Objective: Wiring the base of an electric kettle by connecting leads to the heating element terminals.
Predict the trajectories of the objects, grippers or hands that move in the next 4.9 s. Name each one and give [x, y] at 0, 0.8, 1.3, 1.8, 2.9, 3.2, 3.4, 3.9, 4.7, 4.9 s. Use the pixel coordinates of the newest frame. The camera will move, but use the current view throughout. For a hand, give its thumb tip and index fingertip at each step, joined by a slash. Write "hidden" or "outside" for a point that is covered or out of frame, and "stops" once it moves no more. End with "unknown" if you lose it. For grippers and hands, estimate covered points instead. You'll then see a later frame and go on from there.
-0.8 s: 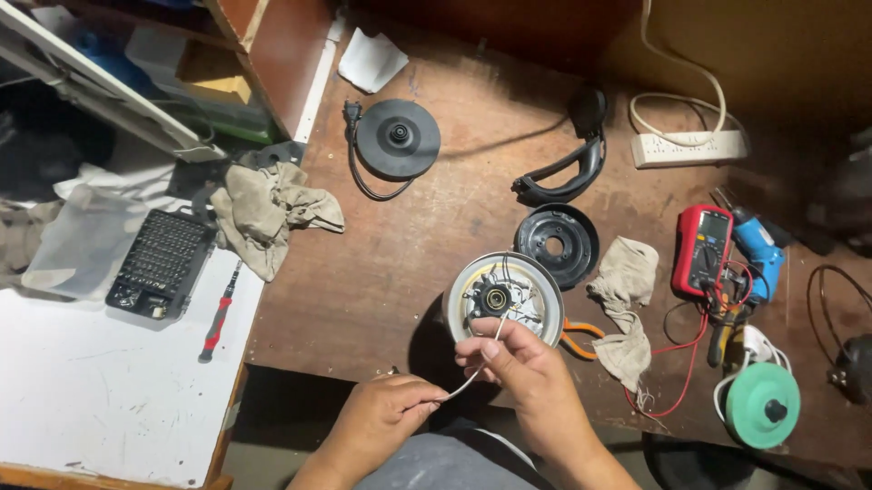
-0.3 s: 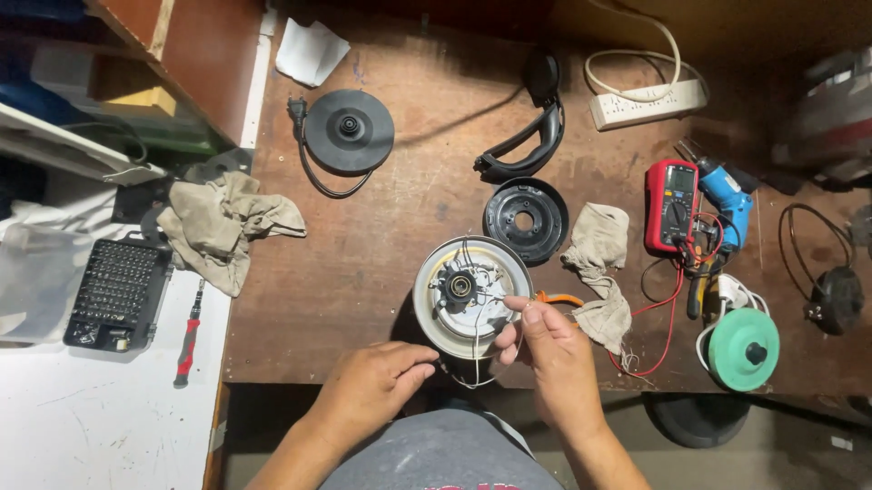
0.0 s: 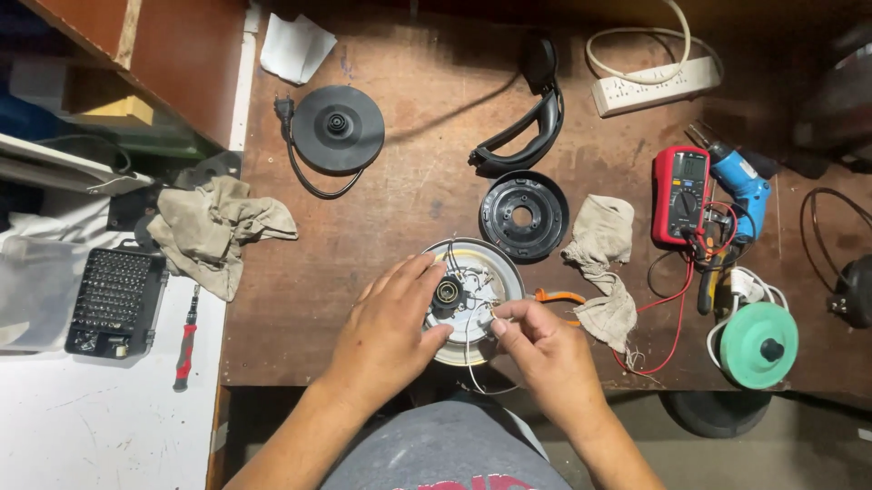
white lead wire: [470, 367] [481, 354] [481, 355] [482, 358] [487, 359] [489, 360] [489, 359] [477, 373] [552, 320] [538, 324]
round black kettle connector: [448, 293] [459, 299] [458, 300] [460, 301] [459, 303] [461, 303] [461, 304] [461, 301] [471, 314] [470, 317]
left hand: [445, 331]/[443, 270] [463, 320]/[455, 279] [463, 318]/[454, 280] [466, 311]/[453, 281] [465, 311]/[453, 283] [466, 310]/[455, 282] [469, 315]/[453, 283] [469, 319]/[454, 284] [478, 334]/[464, 298] [478, 334]/[460, 301]
right hand: [497, 324]/[494, 321] [488, 321]/[485, 325] [492, 318]/[491, 326] [490, 319]/[490, 324] [483, 317]/[488, 324] [480, 314]/[486, 320] [505, 318]/[499, 302] [475, 392]/[469, 383] [585, 310]/[583, 298] [568, 325]/[558, 306]

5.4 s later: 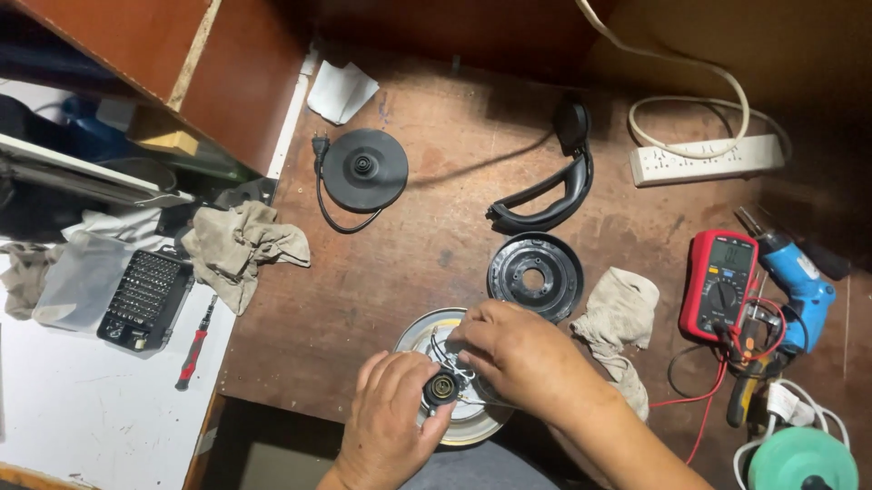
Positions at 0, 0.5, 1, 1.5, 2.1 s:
white lead wire: [465, 367] [447, 348] [438, 336] hidden hidden
round black kettle connector: [441, 388] [448, 385] [450, 375] [448, 378] [461, 375]
left hand: [450, 402]/[434, 371] [449, 390]/[435, 366] [458, 400]/[431, 351] [453, 396]/[435, 355] [418, 422]/[374, 380]
right hand: [463, 357]/[457, 341] [459, 344]/[457, 340] [456, 372]/[443, 341] [478, 382]/[470, 377] [487, 357]/[469, 326]

